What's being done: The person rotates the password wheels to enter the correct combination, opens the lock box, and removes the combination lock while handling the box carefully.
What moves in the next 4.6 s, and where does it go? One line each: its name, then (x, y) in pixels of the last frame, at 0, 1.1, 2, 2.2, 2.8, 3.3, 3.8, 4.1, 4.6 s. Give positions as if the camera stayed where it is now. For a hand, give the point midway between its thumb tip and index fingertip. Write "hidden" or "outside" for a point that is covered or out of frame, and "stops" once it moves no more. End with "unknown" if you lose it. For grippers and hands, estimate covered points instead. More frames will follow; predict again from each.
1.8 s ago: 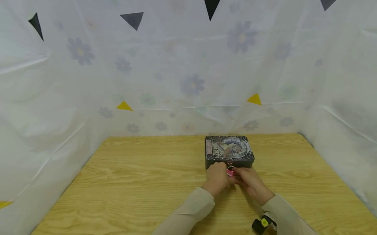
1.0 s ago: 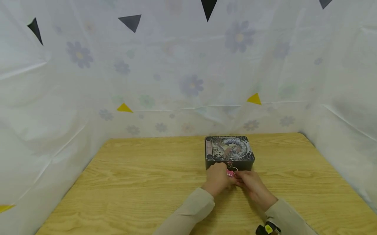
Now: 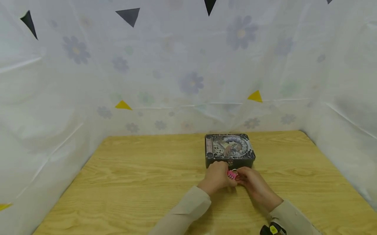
pink combination padlock: (232, 174) (231, 177) (222, 176) (220, 178) (205, 176) (200, 175) (196, 174) (196, 174) hidden
left hand: (233, 180) (232, 183) (223, 179) (219, 178) (205, 176) (198, 175) stops
right hand: (238, 172) (235, 174) (225, 179) (221, 180) (212, 178) (206, 177) (202, 176) (201, 177) unknown

